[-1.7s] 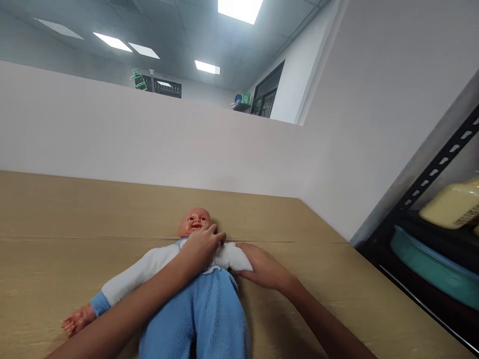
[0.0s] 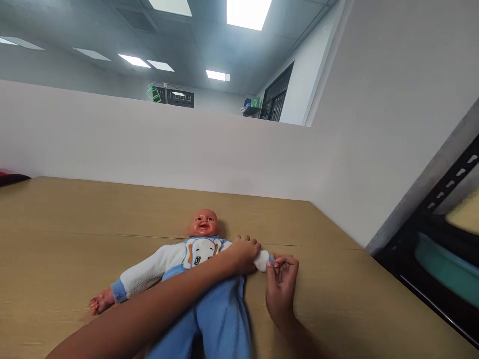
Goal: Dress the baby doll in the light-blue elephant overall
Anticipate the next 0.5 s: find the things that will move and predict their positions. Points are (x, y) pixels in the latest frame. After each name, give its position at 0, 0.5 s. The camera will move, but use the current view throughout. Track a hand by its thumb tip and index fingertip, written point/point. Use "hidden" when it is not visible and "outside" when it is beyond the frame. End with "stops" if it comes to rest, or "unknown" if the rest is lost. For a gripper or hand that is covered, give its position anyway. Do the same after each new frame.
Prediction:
baby doll in light-blue overall: (202, 280) (220, 262)
left hand: (256, 268)/(258, 254) (237, 198)/(233, 200)
right hand: (271, 261)/(278, 264) (257, 272)/(259, 269)

